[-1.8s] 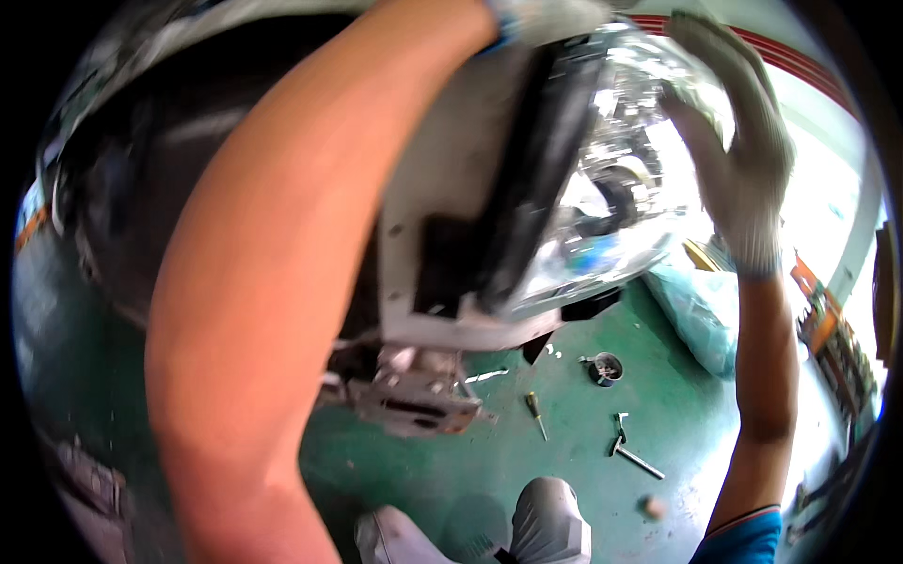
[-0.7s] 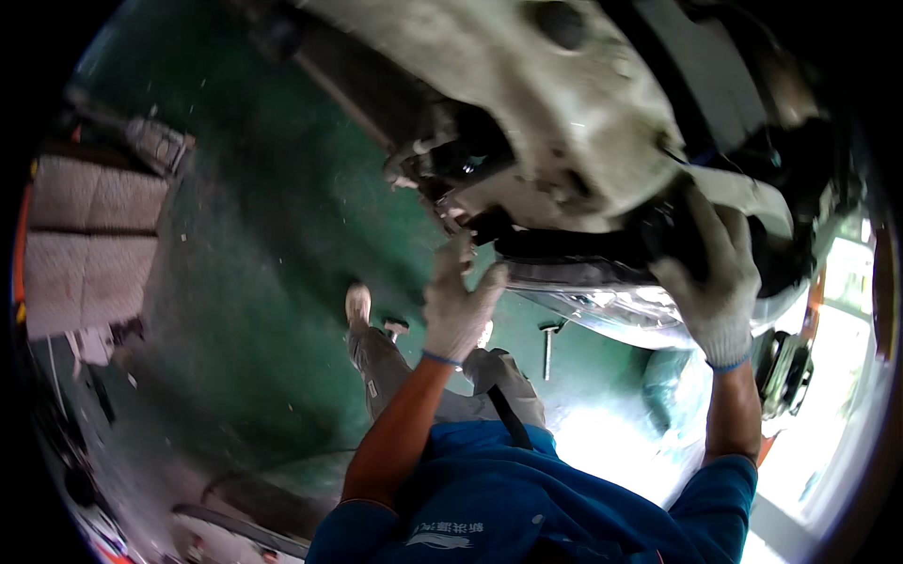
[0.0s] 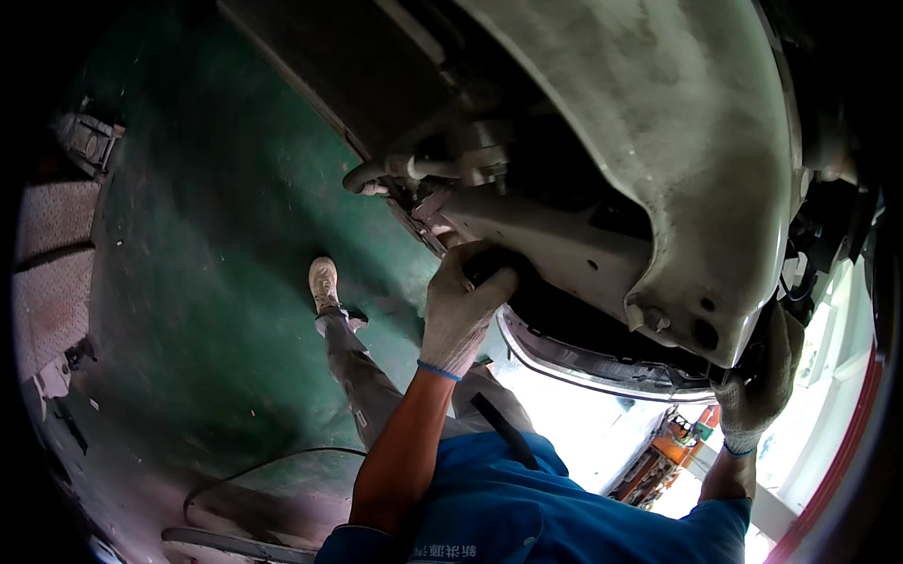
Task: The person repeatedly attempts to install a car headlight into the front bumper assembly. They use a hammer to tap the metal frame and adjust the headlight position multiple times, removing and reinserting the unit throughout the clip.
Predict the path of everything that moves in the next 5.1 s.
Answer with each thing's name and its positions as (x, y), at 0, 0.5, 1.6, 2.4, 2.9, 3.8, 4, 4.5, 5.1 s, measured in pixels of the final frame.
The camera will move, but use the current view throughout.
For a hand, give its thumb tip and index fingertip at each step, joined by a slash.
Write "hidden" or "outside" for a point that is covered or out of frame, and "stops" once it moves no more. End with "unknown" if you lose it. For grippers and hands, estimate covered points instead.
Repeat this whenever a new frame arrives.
clear headlight with black housing: (607, 352) (595, 365) (659, 298) (627, 332) (609, 237) (622, 236) (656, 265) (723, 297) (658, 299)
left hand: (508, 270)/(492, 249) (499, 269)/(477, 243) (519, 269)/(520, 250) (642, 415)/(692, 384) (716, 353)/(741, 317) (758, 325)/(799, 271) (767, 327)/(803, 275) (797, 315)/(827, 275) (793, 314)/(800, 286)
right hand: (712, 372)/(772, 298) (712, 370)/(771, 309) (763, 337)/(808, 269) (688, 331)/(762, 269) (653, 352)/(642, 337) (628, 336)/(594, 301) (626, 359)/(596, 308) (603, 352)/(566, 292) (607, 351)/(572, 301)

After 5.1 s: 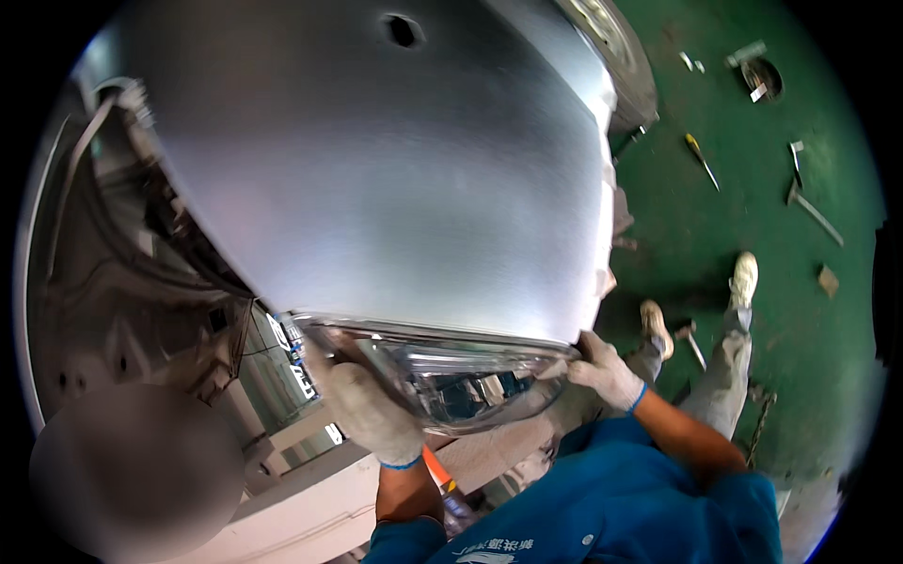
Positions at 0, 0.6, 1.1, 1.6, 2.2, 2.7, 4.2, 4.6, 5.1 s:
clear headlight with black housing: (451, 378) (530, 296) (551, 206) (581, 163) (568, 234) (568, 234) hidden hidden hidden
left hand: (347, 365)/(335, 343) (380, 342)/(326, 292) (413, 334)/(315, 298) (407, 331)/(314, 287) (465, 460)/(396, 445) (624, 467)/(629, 469) (496, 388)/(500, 389) (434, 378)/(437, 378) (427, 358)/(429, 358)
right hand: (567, 371)/(567, 328) (590, 342)/(580, 317) (593, 345)/(576, 340) (608, 328)/(593, 323) (656, 333)/(659, 305) (682, 316)/(692, 309) (431, 330)/(434, 320) (442, 310)/(448, 308) (441, 310)/(447, 307)

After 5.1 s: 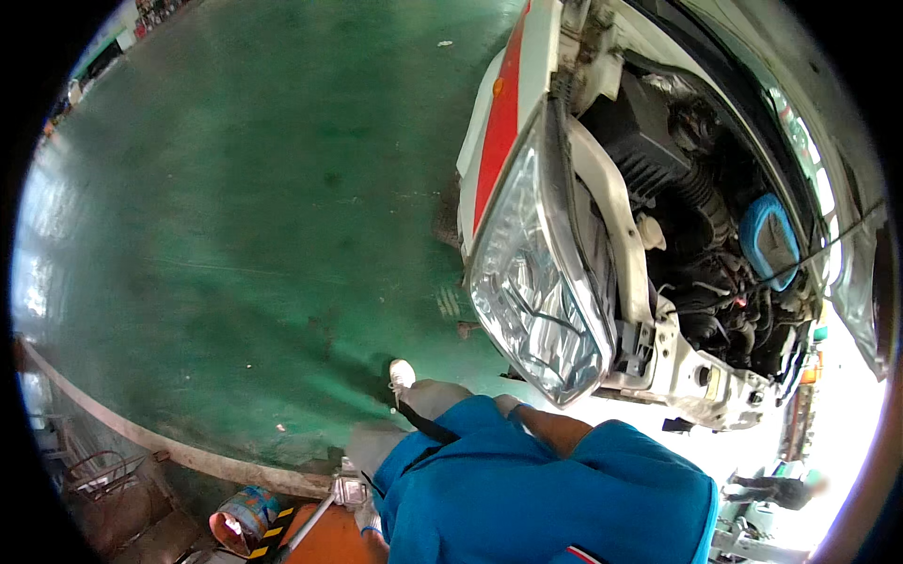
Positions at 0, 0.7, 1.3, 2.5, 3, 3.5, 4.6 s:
left hand: (366, 494)/(366, 493) (317, 458)/(319, 461) (276, 452)/(278, 460) (326, 301)/(325, 295) (476, 419)/(475, 403) (582, 465)/(582, 453) (761, 446)/(765, 438)
right hand: (489, 413)/(490, 412) (475, 438)/(484, 436) (468, 298)/(514, 252) (452, 481)/(466, 483) (454, 516)/(451, 515) (551, 495)/(548, 492) (700, 484)/(696, 486)

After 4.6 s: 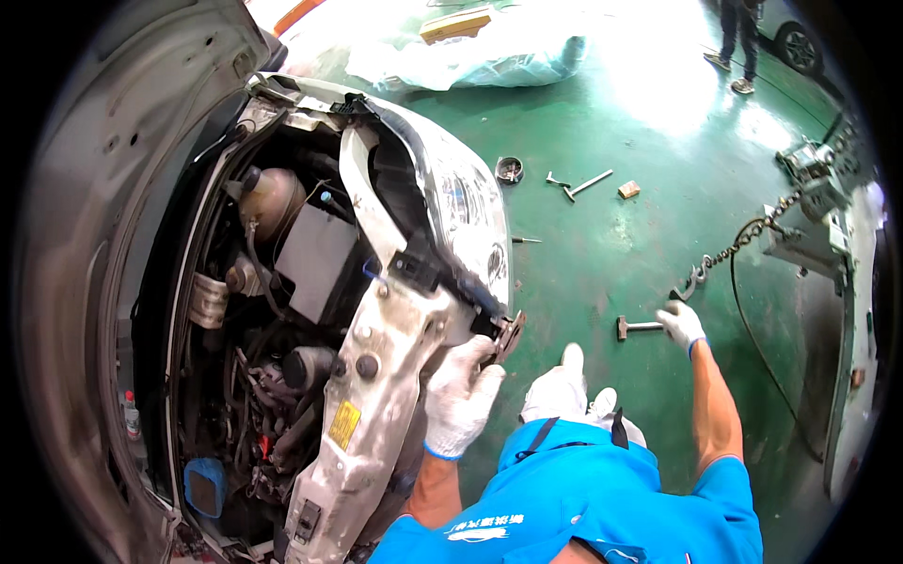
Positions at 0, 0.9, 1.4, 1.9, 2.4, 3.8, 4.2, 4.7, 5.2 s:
clear headlight with black housing: (454, 211) (438, 172) (427, 202) (429, 189) (432, 194) (442, 212) (438, 205) (435, 195) (434, 202)
left hand: (506, 366)/(495, 342) (406, 124)/(355, 133) (393, 144)/(343, 153) (404, 134)/(346, 153) (405, 135)/(353, 147) (322, 126)/(323, 125) (324, 120)/(326, 120) (326, 122)/(334, 123) (330, 117)/(332, 133)
right hand: (665, 317)/(673, 307) (494, 203)/(488, 220) (497, 202)/(489, 242) (503, 211)/(493, 244) (502, 247)/(485, 262) (499, 217)/(483, 226) (496, 209)/(479, 219) (489, 200)/(473, 209) (488, 215)/(477, 223)

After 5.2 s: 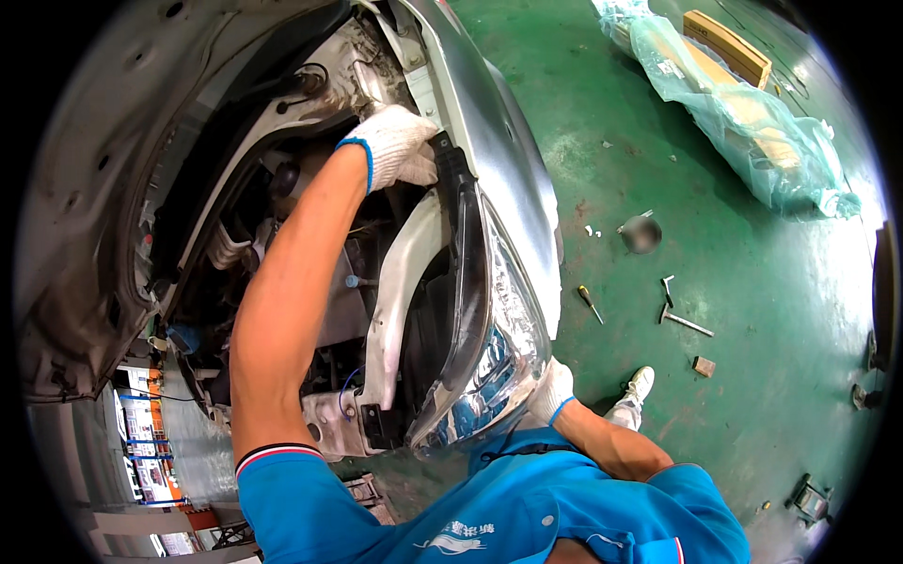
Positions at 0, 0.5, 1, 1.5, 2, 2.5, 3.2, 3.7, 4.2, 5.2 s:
clear headlight with black housing: (480, 331) (482, 326) (487, 328) (483, 336) (461, 356) (499, 398) (571, 502) (506, 519) (510, 510) (497, 508)
left hand: (440, 128)/(438, 140) (450, 123)/(454, 137) (448, 130)/(442, 142) (472, 352)/(418, 300) (504, 396)/(439, 348) (544, 452)/(487, 422) (640, 521)/(569, 505) (523, 523)/(475, 502) (481, 507)/(475, 507) (457, 489)/(457, 498)
right hand: (529, 358)/(518, 350) (522, 372)/(516, 353) (542, 349)/(523, 344) (548, 352)/(526, 352) unknown

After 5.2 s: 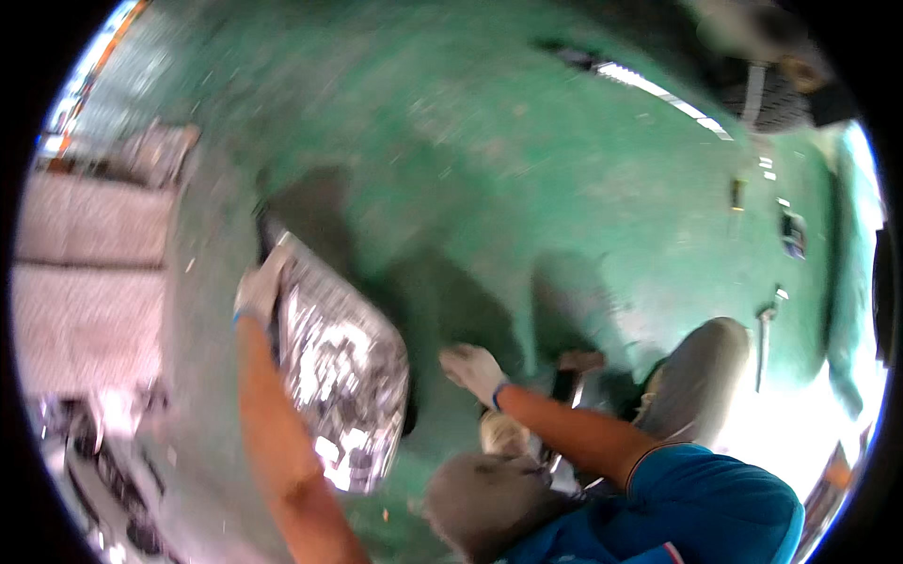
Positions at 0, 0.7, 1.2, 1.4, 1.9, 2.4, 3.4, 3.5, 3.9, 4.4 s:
clear headlight with black housing: (339, 367) (304, 278) (332, 306) (354, 356) outside outside outside outside hidden hidden
short sledgehammer with metal handle: (576, 375) (582, 343) (585, 320) (613, 299) hidden hidden hidden hidden hidden hidden
left hand: (288, 248)/(272, 273) (307, 274)/(280, 270) (320, 321)/(268, 323) (321, 348)/(273, 351) unknown
right hand: (450, 354)/(450, 360) (578, 341)/(585, 329) (561, 336)/(560, 324) (574, 320)/(574, 315) (872, 218)/(827, 156) unknown

